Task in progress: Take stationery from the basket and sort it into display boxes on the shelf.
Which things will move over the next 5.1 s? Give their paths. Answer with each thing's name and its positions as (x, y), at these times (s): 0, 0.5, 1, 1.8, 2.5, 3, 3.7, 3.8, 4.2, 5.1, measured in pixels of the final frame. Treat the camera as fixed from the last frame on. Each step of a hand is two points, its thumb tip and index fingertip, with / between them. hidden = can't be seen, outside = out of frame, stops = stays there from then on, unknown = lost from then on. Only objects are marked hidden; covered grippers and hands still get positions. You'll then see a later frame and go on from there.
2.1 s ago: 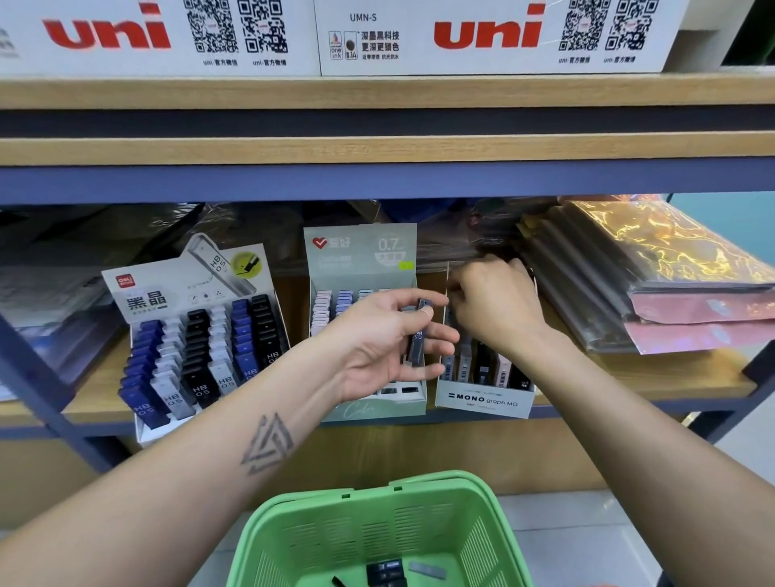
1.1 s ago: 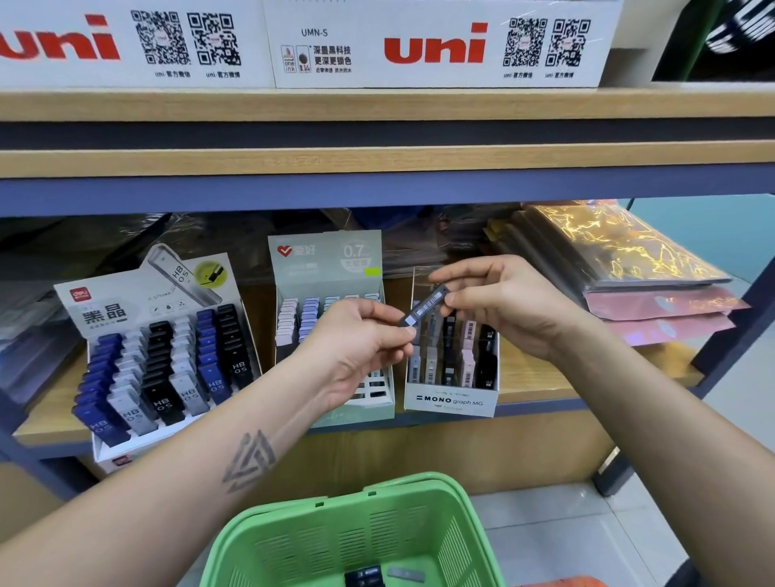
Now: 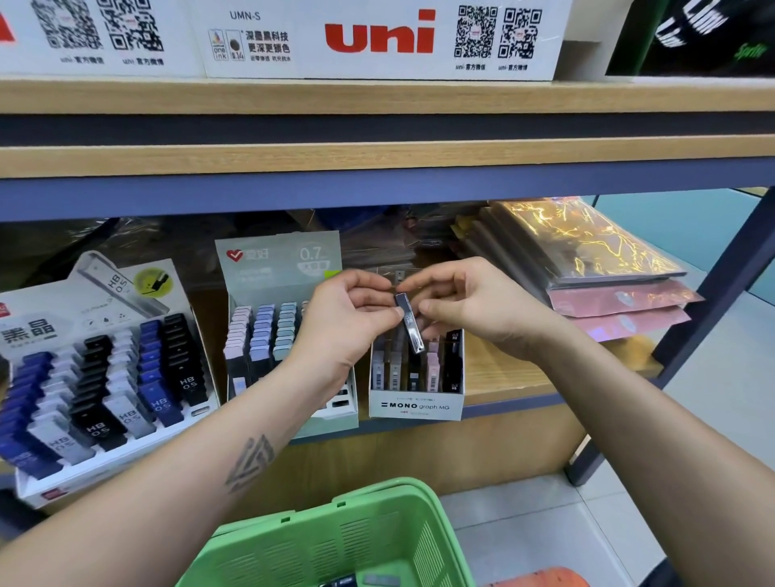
slim black lead case: (411, 323) (421, 292) (417, 283) (414, 294) (416, 281) (416, 281) hidden hidden hidden hidden
left hand: (402, 314)/(390, 288) (410, 291)/(414, 289) (395, 298)/(400, 284) (373, 321)/(382, 308) (355, 378)/(365, 370) (243, 576)/(262, 572) outside outside outside outside
right hand: (420, 308)/(402, 290) (421, 270)/(423, 258) (426, 262)/(426, 247) (418, 266)/(411, 266) (387, 338)/(363, 337) (350, 556)/(332, 557) outside/(371, 585) outside outside outside

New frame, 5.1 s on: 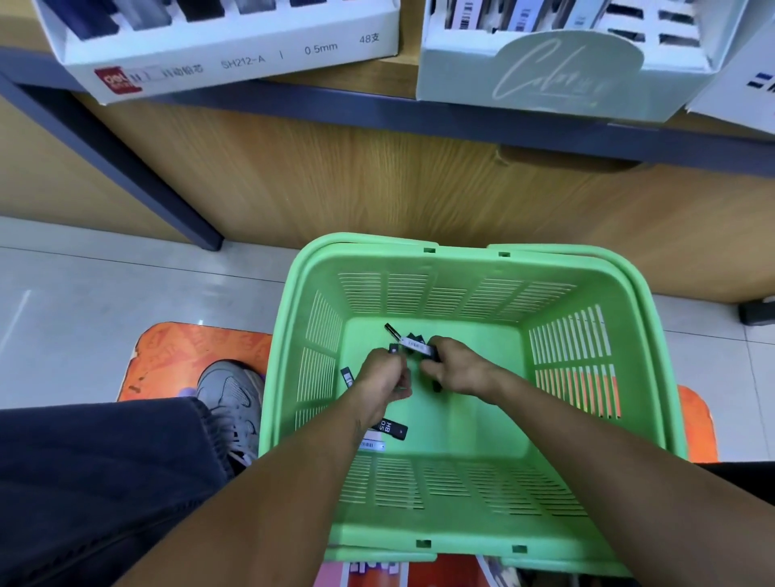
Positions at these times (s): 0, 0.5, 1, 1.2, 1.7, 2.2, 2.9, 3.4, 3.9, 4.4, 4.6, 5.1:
wide black HB 0.5 lead case: (387, 428) (387, 428) (387, 428) (387, 428) (387, 428) (387, 428) (355, 419) (410, 365) (414, 387) (422, 361) (432, 351) (436, 367)
pink lead case: (372, 436) (372, 436) (372, 436) (372, 436) (372, 436) (372, 436) (372, 436) (402, 370) (409, 358) (405, 373) (409, 364) (398, 373)
light blue lead case: (369, 445) (369, 445) (369, 445) (369, 445) (369, 445) (369, 445) (369, 445) (399, 377) (408, 379) hidden hidden hidden
bunch of lead cases: (392, 358) (392, 358) (387, 356) (387, 367) (381, 361) (375, 355) (371, 330) (369, 364) (391, 375) (388, 361) (383, 362) (389, 360)
left hand: (407, 358)/(417, 364) (403, 357)/(406, 360) (381, 360)/(375, 353) (358, 372)/(368, 359) (365, 378)/(372, 372) (387, 354)/(382, 365) (367, 343)/(372, 340) (373, 386)/(374, 373) (406, 381)/(403, 375) (399, 368)/(397, 366) (399, 373)/(391, 368) (412, 355)/(403, 359)
right hand: (421, 365)/(426, 365) (418, 372)/(419, 363) (419, 345)/(414, 333) (425, 346)/(414, 337) (426, 370)/(428, 370) (395, 383)/(395, 379) (362, 441)/(367, 404) (407, 378)/(426, 368) (415, 383)/(418, 382) (428, 364)/(425, 364) (418, 362)/(431, 364) (414, 376)/(414, 372)

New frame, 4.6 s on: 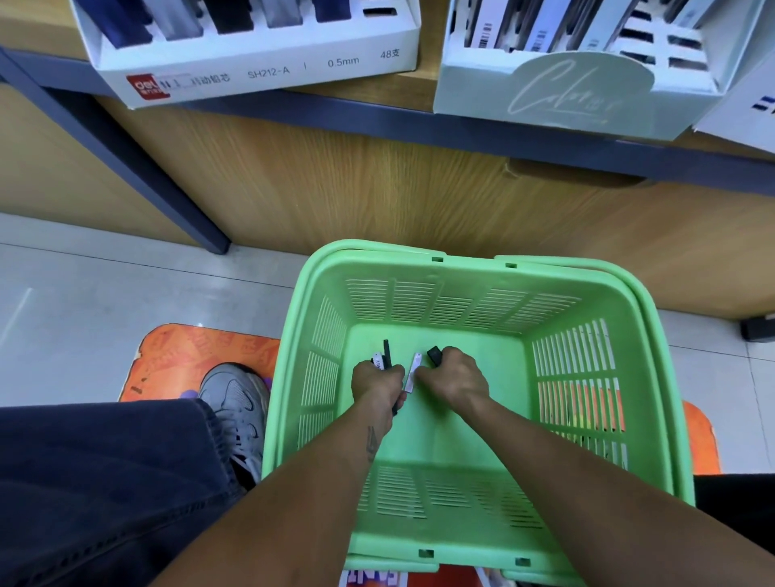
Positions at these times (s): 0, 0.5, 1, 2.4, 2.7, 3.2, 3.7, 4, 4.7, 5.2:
wide black HB 0.5 lead case: (436, 359) (440, 374) (462, 316) outside outside outside outside outside stops
bunch of lead cases: (386, 369) (393, 367) (388, 323) outside outside outside outside outside hidden outside
left hand: (402, 381)/(394, 376) (416, 363)/(407, 366) (424, 326)/(419, 322) outside outside outside outside outside unknown
right hand: (421, 370)/(434, 372) (417, 384)/(417, 380) (482, 322)/(461, 329) outside outside outside outside outside unknown

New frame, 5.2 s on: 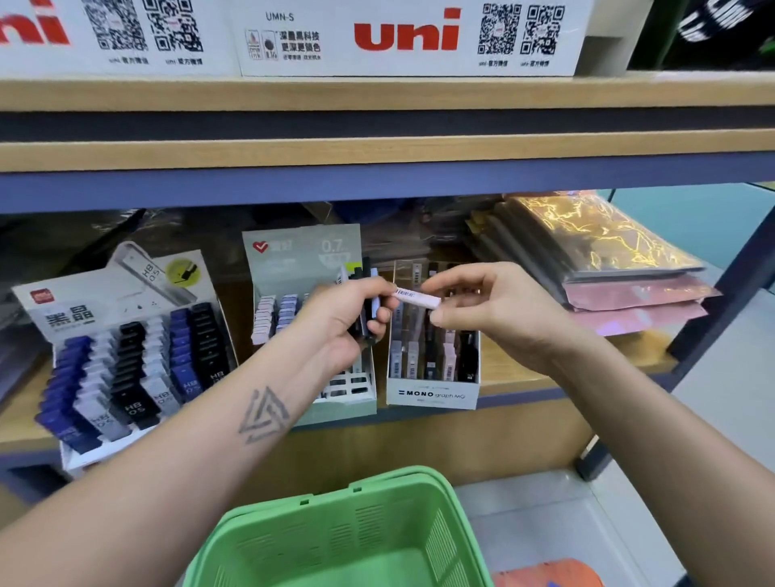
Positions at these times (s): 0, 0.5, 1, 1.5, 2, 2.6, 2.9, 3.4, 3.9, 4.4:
pink lead case: (417, 298) (445, 299) (451, 310) (456, 312) (483, 307) (468, 265) (457, 281) (455, 283) hidden hidden
light blue lead case: (368, 317) (417, 326) (410, 321) (414, 310) (418, 295) (404, 292) (397, 292) (403, 306) (411, 331) (423, 310)
bunch of lead cases: (364, 305) (399, 321) (389, 321) (397, 311) (400, 299) (388, 292) (379, 293) (385, 308) (392, 331) (377, 324)
left hand: (400, 294)/(400, 298) (431, 333)/(429, 334) (431, 329)/(428, 331) (427, 328)/(424, 322) (436, 309)/(433, 311) (424, 302)/(422, 302) (416, 303)/(415, 305) (425, 314)/(422, 316) (433, 329)/(435, 326) (411, 327)/(412, 324)
right hand: (439, 317)/(431, 295) (466, 296)/(453, 273) (475, 303)/(466, 289) (473, 319)/(468, 302) (481, 300)/(471, 277) (477, 248)/(475, 238) (460, 268)/(457, 261) (465, 268)/(459, 268) (420, 306)/(415, 293) (444, 300)/(430, 290)

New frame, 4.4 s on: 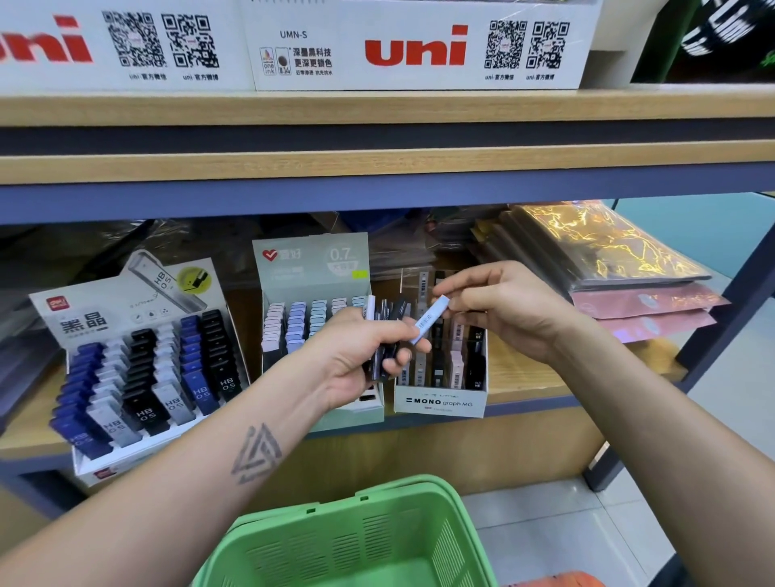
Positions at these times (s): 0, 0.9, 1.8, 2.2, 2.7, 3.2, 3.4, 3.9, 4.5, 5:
light blue lead case: (429, 318) (417, 330) (411, 310) (405, 325) (404, 314) stops
slim black lead case: hidden hidden (365, 319) (362, 320) (373, 330) (385, 331) (382, 331) (380, 330) (389, 333) (400, 316)
bunch of lead cases: (383, 333) (371, 321) (345, 303) (340, 304) (349, 318) (361, 327) (359, 327) (356, 325) (361, 332) (355, 331)
left hand: (417, 336)/(418, 333) (403, 341)/(403, 324) (374, 289)/(378, 294) (370, 292)/(371, 294) (375, 320)/(381, 316) (386, 327)/(386, 328) (385, 327)/(385, 328) (382, 326)/(386, 327) (389, 346)/(398, 335) (393, 341)/(393, 326)
right hand: (449, 308)/(435, 298) (419, 346)/(403, 299) (411, 287)/(407, 281) (410, 299)/(401, 298) (443, 280)/(429, 277) (429, 301)/(434, 305) (420, 305)/(431, 311) (436, 296)/(425, 290) (398, 309)/(390, 300) (417, 310)/(409, 297)

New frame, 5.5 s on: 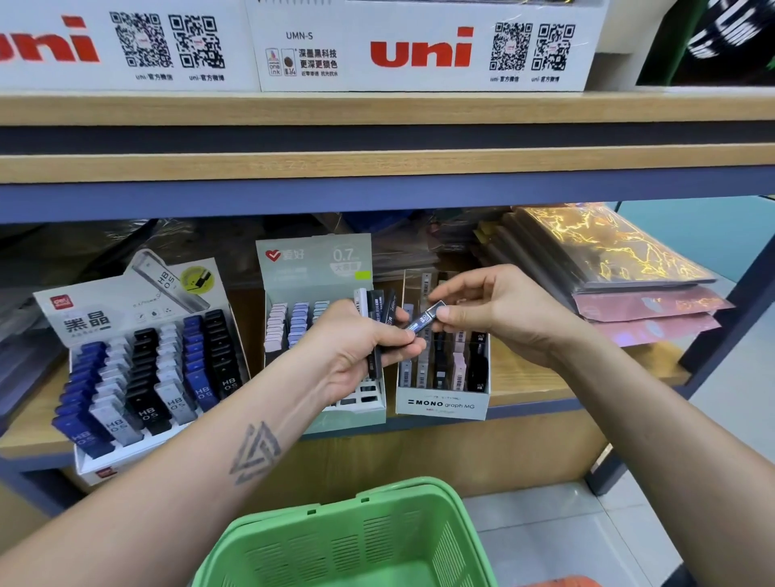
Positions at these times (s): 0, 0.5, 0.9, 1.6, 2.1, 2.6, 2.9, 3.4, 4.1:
slim black lead case: (424, 318) (475, 275) (449, 283) (464, 267) (486, 275) (442, 291) (441, 295) hidden hidden
slim black lead case: hidden hidden hidden hidden hidden (395, 306) (395, 309) (408, 323) (423, 309)
bunch of lead cases: (374, 328) (393, 322) (389, 320) (380, 320) (394, 324) (377, 329) (377, 332) (381, 334) (365, 318)
left hand: (412, 345)/(409, 324) (433, 319)/(418, 325) (427, 324)/(415, 329) (419, 325)/(404, 331) (431, 331)/(416, 338) (419, 334)/(404, 340) (419, 337)/(403, 341) (426, 338)/(422, 340) (396, 320)/(398, 312)
right hand: (442, 320)/(433, 302) (488, 257)/(491, 239) (453, 268)/(449, 258) (480, 246)/(479, 233) (492, 252)/(492, 243) (448, 267)/(439, 264) (453, 274)/(447, 273) (410, 313)/(407, 308) (446, 325)/(439, 303)

